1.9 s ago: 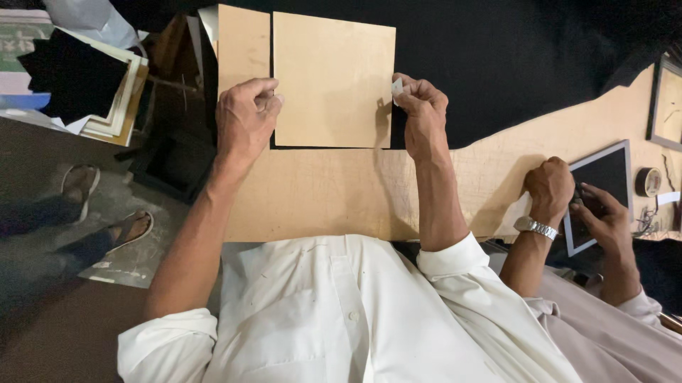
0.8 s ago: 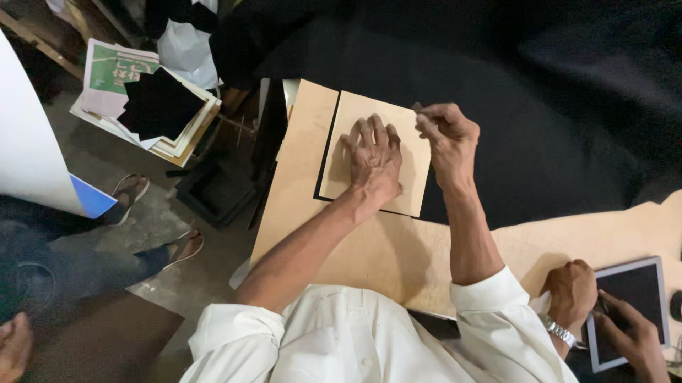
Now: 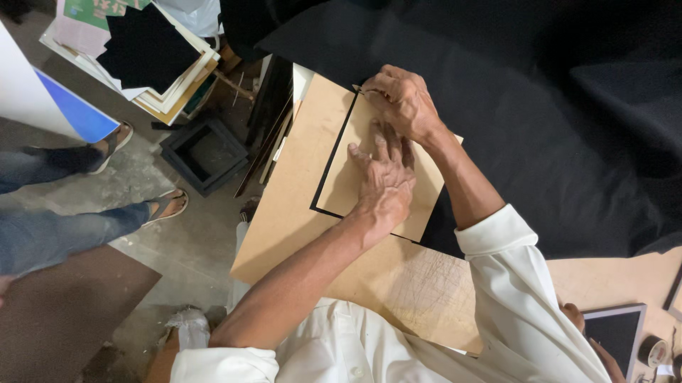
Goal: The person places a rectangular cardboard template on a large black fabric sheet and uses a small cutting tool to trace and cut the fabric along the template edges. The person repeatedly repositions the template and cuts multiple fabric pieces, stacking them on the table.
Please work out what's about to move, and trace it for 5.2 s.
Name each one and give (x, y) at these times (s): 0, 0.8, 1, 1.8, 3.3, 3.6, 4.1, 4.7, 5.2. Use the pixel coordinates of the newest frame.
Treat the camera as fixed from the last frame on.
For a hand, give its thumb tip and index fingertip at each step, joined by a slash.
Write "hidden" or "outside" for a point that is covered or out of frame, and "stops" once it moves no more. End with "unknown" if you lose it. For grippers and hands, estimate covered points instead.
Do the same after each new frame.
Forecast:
square tan cardboard template: (389, 170) (386, 169) (385, 169) (384, 168) (388, 168) (384, 167) (392, 171) (384, 169) (363, 178)
small metal cutting blade: (358, 89) (378, 101) (418, 120) (496, 131) (451, 171) (414, 254) (439, 266) stops
left hand: (403, 191)/(402, 132) (400, 211)/(402, 134) (401, 215)/(401, 135) (399, 217)/(412, 147) (400, 228)/(441, 154) (396, 226)/(440, 155) (392, 204)/(390, 148) (335, 174)/(328, 176) (308, 188)/(307, 152)
right hand: (370, 91)/(367, 85) (392, 104)/(395, 105) (437, 129)/(435, 127) (488, 141)/(489, 135) (448, 180)/(451, 181) (412, 260)/(415, 259) (438, 273)/(448, 262) (394, 232)/(413, 223) (414, 244)/(426, 231)

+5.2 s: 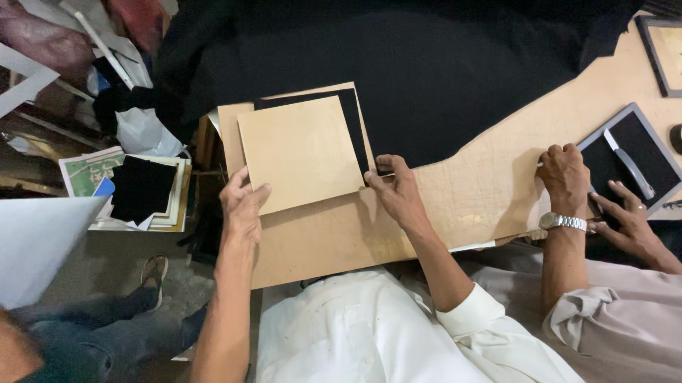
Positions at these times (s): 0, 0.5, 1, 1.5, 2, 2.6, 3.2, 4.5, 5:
square tan cardboard template: (300, 153) (301, 163) (337, 188) (332, 194) (332, 194) (335, 197) (339, 195) (389, 163) (371, 191)
large black fabric sheet: (437, 64) (437, 64) (437, 64) (394, 30) (379, 33) (401, 44) stops
square black fabric piece: (347, 109) (347, 109) (347, 109) (310, 134) (318, 141) (307, 134) (307, 134) (368, 32) outside
left hand: (271, 188)/(257, 166) (265, 185)/(262, 174) (272, 138)/(257, 138) (244, 103)/(249, 88) (252, 107)/(248, 104) (273, 176)/(256, 168) (309, 209)/(278, 189) (373, 82)/(355, 50) outside
right hand: (366, 172)/(376, 160) (347, 180)/(348, 170) (384, 203)/(384, 192) (278, 131)/(283, 110) (274, 129)/(277, 126) (365, 195)/(379, 173) (373, 195)/(399, 173) (424, 154)/(427, 152) (539, 198)/(545, 180)

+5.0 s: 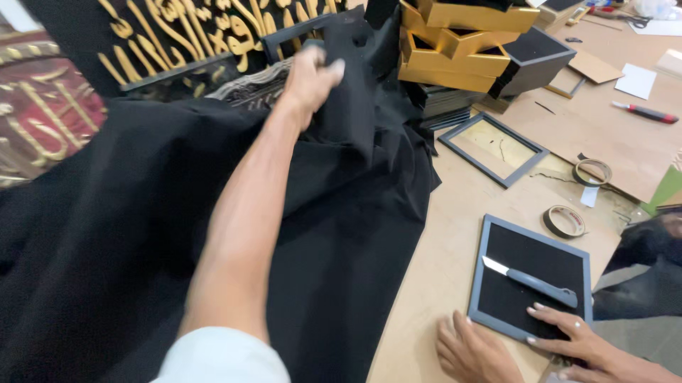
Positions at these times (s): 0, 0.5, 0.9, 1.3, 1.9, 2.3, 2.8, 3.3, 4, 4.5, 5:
square tan cardboard template: outside outside outside (434, 334) (363, 374) outside (225, 341) (222, 349) (224, 351) (231, 377) (242, 377)
large black fabric sheet: (202, 234) (202, 234) (202, 234) (243, 302) (215, 311) (183, 330) (278, 300) (290, 341) (281, 377) outside outside
left hand: (349, 69)/(334, 70) (260, 223)/(249, 205) outside outside outside outside outside outside outside outside outside
right hand: (479, 347)/(470, 324) (537, 305)/(523, 280) outside/(369, 377) outside/(440, 372) (424, 381)/(420, 374) (319, 342)/(319, 345) (353, 287)/(362, 288) (399, 285)/(393, 277) (413, 302)/(428, 287) (311, 349)/(305, 331) (310, 353)/(303, 339)

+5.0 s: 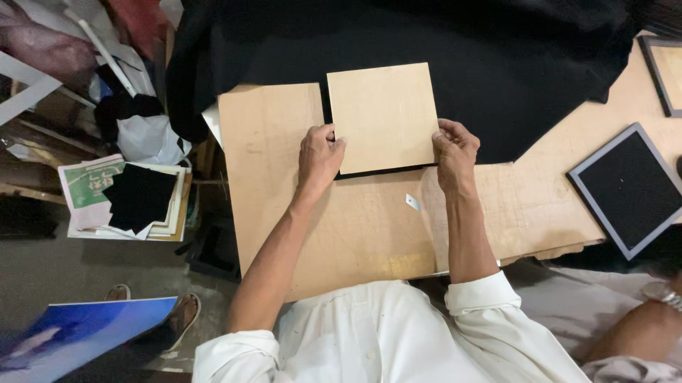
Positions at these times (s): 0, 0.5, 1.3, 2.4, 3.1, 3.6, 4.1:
square tan cardboard template: (384, 118) (376, 123) stops
left hand: (339, 142)/(330, 141) (335, 137)/(330, 145) (334, 140)/(327, 152) (318, 133)/(320, 134) (397, 165)/(380, 102) (380, 142)/(361, 108) (322, 142)/(325, 124)
right hand: (434, 136)/(433, 125) (419, 134)/(427, 120) (425, 136)/(429, 123) (427, 194)/(428, 182) (417, 213)/(417, 199) (417, 215)/(416, 200) (416, 209)/(420, 203)

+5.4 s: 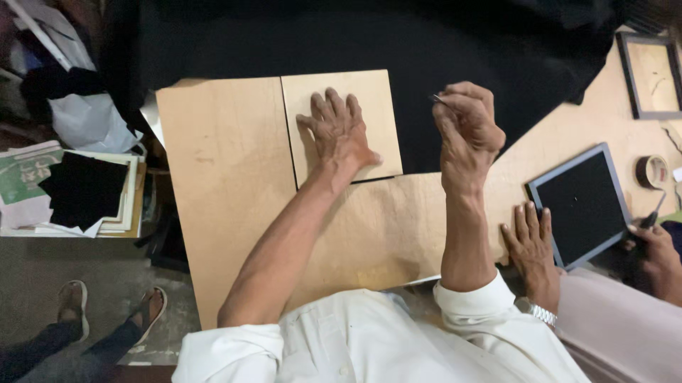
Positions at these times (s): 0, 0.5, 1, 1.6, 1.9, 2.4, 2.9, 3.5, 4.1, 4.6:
small metal cutting blade: (438, 99) (281, 75) (279, 81) (281, 85) (319, 83) (378, 79) (395, 38) (390, 77) (392, 98) (407, 199)
left hand: (379, 163)/(351, 95) (373, 165)/(352, 103) (369, 161)/(351, 105) (372, 168)/(350, 104) (372, 172)/(350, 107) (374, 170)/(350, 105) (377, 174)/(356, 106) (375, 177)/(374, 101) stops
right hand: (434, 107)/(436, 103) (297, 75)/(287, 68) (295, 81)/(285, 77) (295, 84)/(293, 83) (338, 87)/(334, 83) (398, 84)/(392, 79) (402, 53)/(400, 51) (392, 85)/(392, 80) (396, 110)/(396, 108) (410, 212)/(409, 208)

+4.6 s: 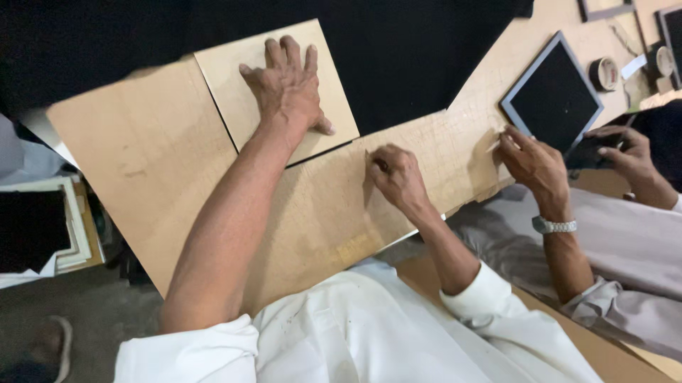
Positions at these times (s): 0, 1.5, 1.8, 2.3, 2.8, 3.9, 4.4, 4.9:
small metal cutting blade: (369, 155) hidden (374, 172) (374, 172) (374, 172) hidden (373, 162) (352, 122)
large black fabric sheet: (394, 43) outside outside outside outside outside outside outside
left hand: (332, 138)/(309, 46) (230, 2)/outside outside (276, 4)/outside (262, 23)/outside (246, 25)/outside (192, 80)/(170, 69) (174, 45)/(176, 31)
right hand: (375, 168)/(374, 164) (311, 149)/(319, 116) (378, 77)/(400, 65) (412, 6)/(419, 12) unknown

